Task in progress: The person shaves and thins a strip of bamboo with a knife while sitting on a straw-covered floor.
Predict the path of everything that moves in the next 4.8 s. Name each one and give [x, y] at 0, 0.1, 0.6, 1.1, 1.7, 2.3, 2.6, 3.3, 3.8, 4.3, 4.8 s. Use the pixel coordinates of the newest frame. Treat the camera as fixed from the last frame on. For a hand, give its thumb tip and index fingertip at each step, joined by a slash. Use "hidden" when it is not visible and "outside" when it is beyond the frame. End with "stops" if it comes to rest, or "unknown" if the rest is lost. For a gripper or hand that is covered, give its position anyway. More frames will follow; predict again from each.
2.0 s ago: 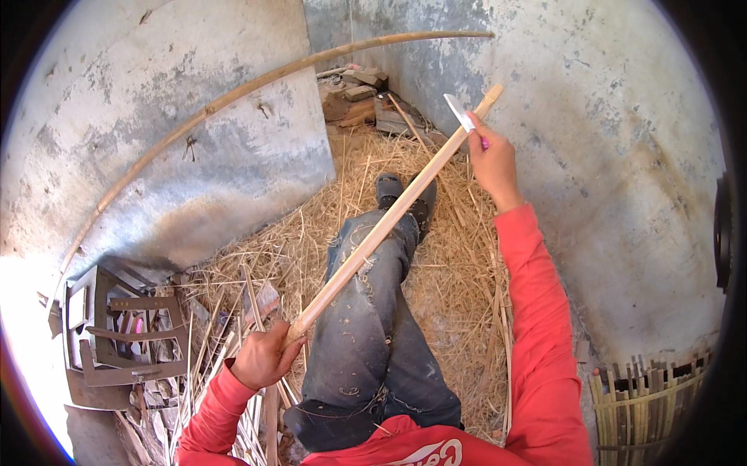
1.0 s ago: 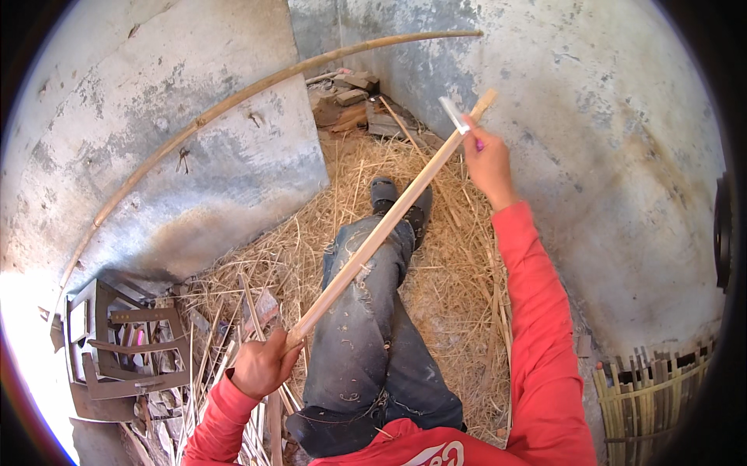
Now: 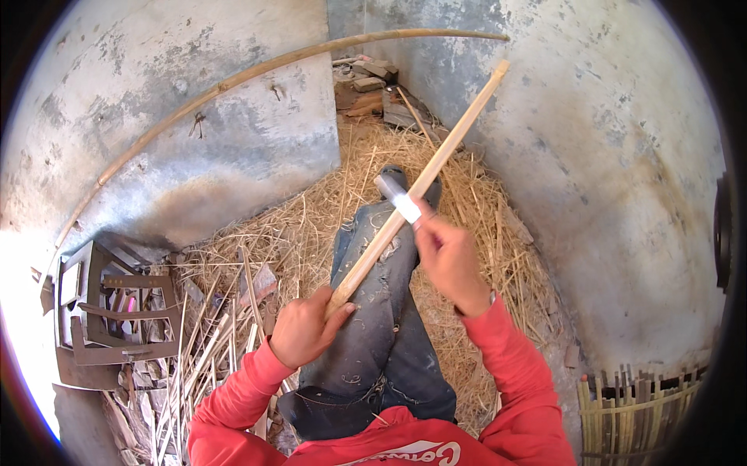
flat pale bamboo strip: [400, 214] [406, 209] [403, 208] [404, 207] [398, 221] [397, 224] [398, 227] [400, 220] [385, 236] [399, 224] [400, 219]
knife with pink handle: [414, 217] [397, 222] [386, 239] [409, 235] [491, 169] [464, 170] [462, 188] [446, 206] [484, 174] [450, 200] [411, 224]
left hand: [350, 310]/[327, 310] [358, 303]/[333, 305] [363, 300]/[338, 304] [356, 304]/[335, 308] [287, 319]/[273, 309] [292, 321]/[281, 306] [297, 324]/[284, 312] [300, 331]/[287, 318] [236, 339]/[221, 348] [264, 323]/[248, 332] [274, 317]/[258, 324]
right hand: [416, 231]/[410, 207] [409, 237]/[400, 216] [390, 270]/[378, 241] [413, 244]/[407, 216] [490, 174]/[488, 192] [472, 172]/[475, 191] [465, 190]/[466, 211] [450, 210]/[455, 233] [479, 183]/[476, 205] [466, 198]/[465, 225] [434, 218]/[438, 246]

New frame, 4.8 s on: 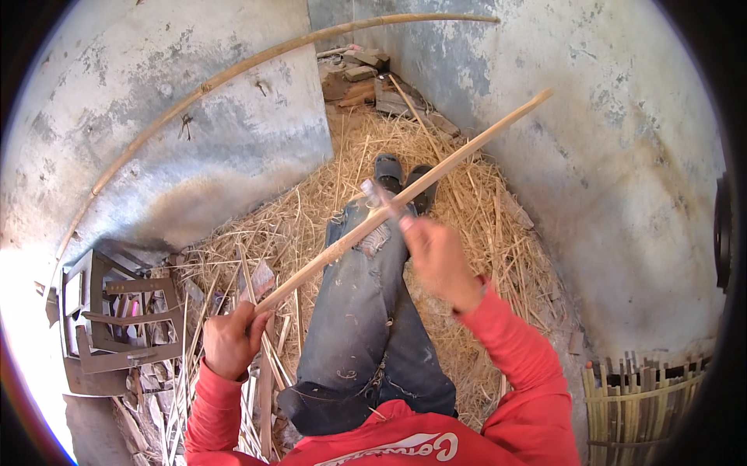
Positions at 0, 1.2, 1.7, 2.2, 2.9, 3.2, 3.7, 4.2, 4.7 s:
knife with pink handle: [399, 214] [521, 138] [413, 212] [374, 252] [526, 121] [461, 161] [429, 209] [450, 182] [385, 236]
left hand: [265, 315]/[250, 324] [255, 316]/[243, 324] [260, 320]/[250, 329] [282, 317]/[270, 329] [244, 333]/[235, 338] [239, 331]/[228, 336] [249, 334]/[240, 342] [268, 323]/[257, 329] [280, 319]/[272, 320]
right hand: [422, 208]/[429, 236] [518, 139]/[515, 156] [418, 219]/[425, 241] [383, 255]/[395, 273] [521, 121]/[520, 144] [463, 163]/[466, 187] [433, 212]/[440, 241] [446, 195]/[447, 221] [369, 255]/[394, 271]

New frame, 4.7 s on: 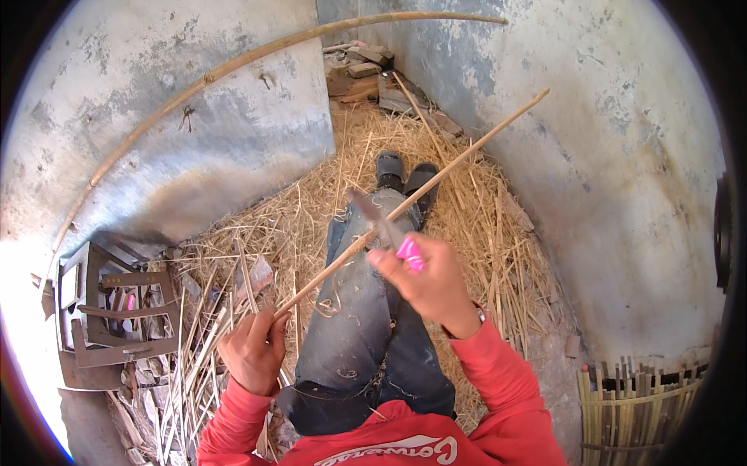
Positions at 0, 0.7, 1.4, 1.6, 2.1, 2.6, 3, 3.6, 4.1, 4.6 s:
flat pale bamboo strip: [392, 217] [393, 206] [383, 218] [381, 221] [396, 209] [400, 206] [388, 212] [396, 206] [398, 202] [392, 206]
knife with pink handle: [392, 234] [425, 210] [474, 162] [419, 204] [438, 193] [531, 131] [460, 171] [437, 205] [455, 168] [428, 181]
left hand: [281, 317]/[273, 317] [262, 316]/[252, 332] [227, 320]/[210, 336] [229, 321]/[211, 338] [261, 300]/[241, 316] [253, 296]/[231, 314] [253, 294]/[228, 317] [258, 301]/[237, 322] [276, 296]/[256, 318] [283, 292]/[266, 306]
right hand: [375, 254]/[400, 270] [412, 234]/[414, 241] [481, 166]/[479, 185] [425, 211]/[433, 230] [445, 197]/[448, 218] [528, 137]/[527, 118] [464, 175]/[463, 150] [441, 212]/[436, 185] [446, 189]/[443, 160] [409, 208]/[401, 180]

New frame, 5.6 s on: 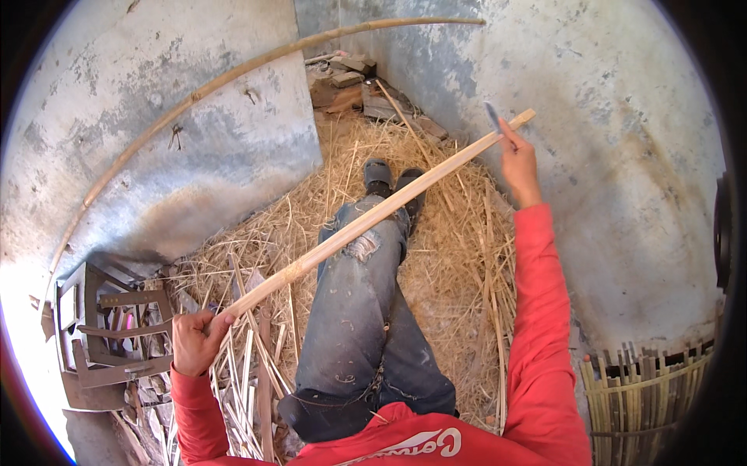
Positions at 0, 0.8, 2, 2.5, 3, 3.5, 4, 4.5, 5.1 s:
flat pale bamboo strip: [369, 219] [376, 216] [360, 227] [369, 213] [361, 230] [356, 227] [371, 216] [371, 217] [354, 227]
knife with pink handle: [502, 132] [360, 239] [385, 202] [309, 279] [485, 148] [414, 192] [350, 239] [349, 236] [413, 187]
left hand: [229, 315]/[209, 335] [277, 300]/[259, 324] [219, 327]/[205, 359] [272, 302]/[249, 331] [214, 328]/[200, 347] [209, 331]/[196, 345] [272, 317]/[256, 341] [268, 329]/[257, 352] [234, 346]/[224, 363]
right hand: [498, 138]/[497, 122] [372, 250]/[356, 221] [396, 207]/[386, 180] [336, 282]/[317, 257] [488, 154]/[484, 133] [420, 196]/[413, 167] [360, 251]/[347, 217] [358, 239]/[345, 211] [424, 188]/[417, 163]

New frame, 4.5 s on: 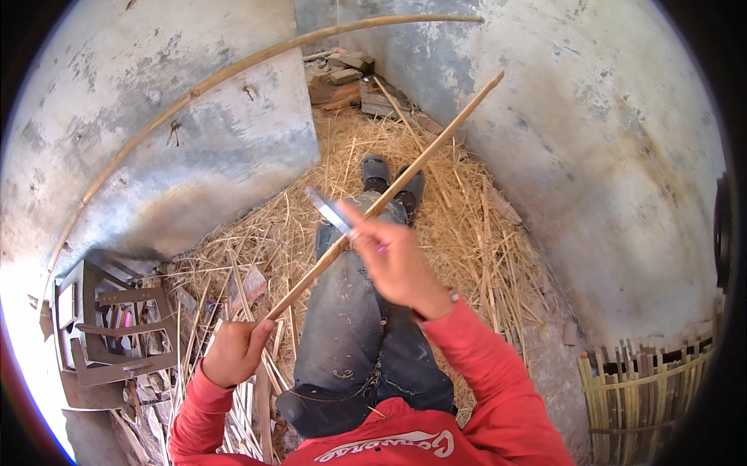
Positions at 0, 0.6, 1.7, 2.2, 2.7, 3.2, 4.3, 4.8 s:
flat pale bamboo strip: [371, 212] [354, 222] [370, 211] [377, 214] [390, 202] [388, 198] [393, 209] [399, 209]
knife with pink handle: [349, 231] [413, 183] [351, 245] [414, 206] [393, 194] [381, 212] [432, 214] [400, 234]
left hand: [268, 324]/[256, 347] [233, 341]/[223, 359] [268, 321]/[254, 345] [275, 316]/[263, 341] [298, 289]/[290, 317] [299, 293]/[292, 319] [317, 311]/[301, 324] [316, 311]/[303, 321]
right hand: [359, 233]/[346, 206] [424, 183]/[417, 159] [378, 254]/[366, 251] [409, 214]/[411, 175] [373, 227]/[403, 159] [372, 245]/[386, 180] [425, 224]/[428, 224] [383, 236]/[388, 227]

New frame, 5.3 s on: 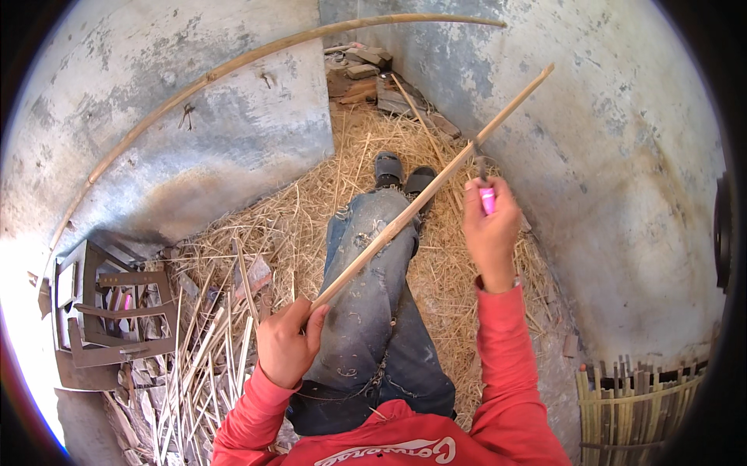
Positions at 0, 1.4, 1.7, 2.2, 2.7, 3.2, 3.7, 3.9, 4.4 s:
knife with pink handle: [483, 179] [463, 167] [449, 179] [408, 219] [445, 186] [405, 221] [443, 195] [400, 233] [385, 236]
right hand: [470, 184]/[477, 185] [470, 170]/[472, 198] [459, 180]/[465, 213] [417, 223]/[425, 247] [435, 207]/[428, 221] [408, 226]/[418, 251] [440, 206]/[443, 228] [387, 252]/[401, 234] [389, 242]/[393, 234]

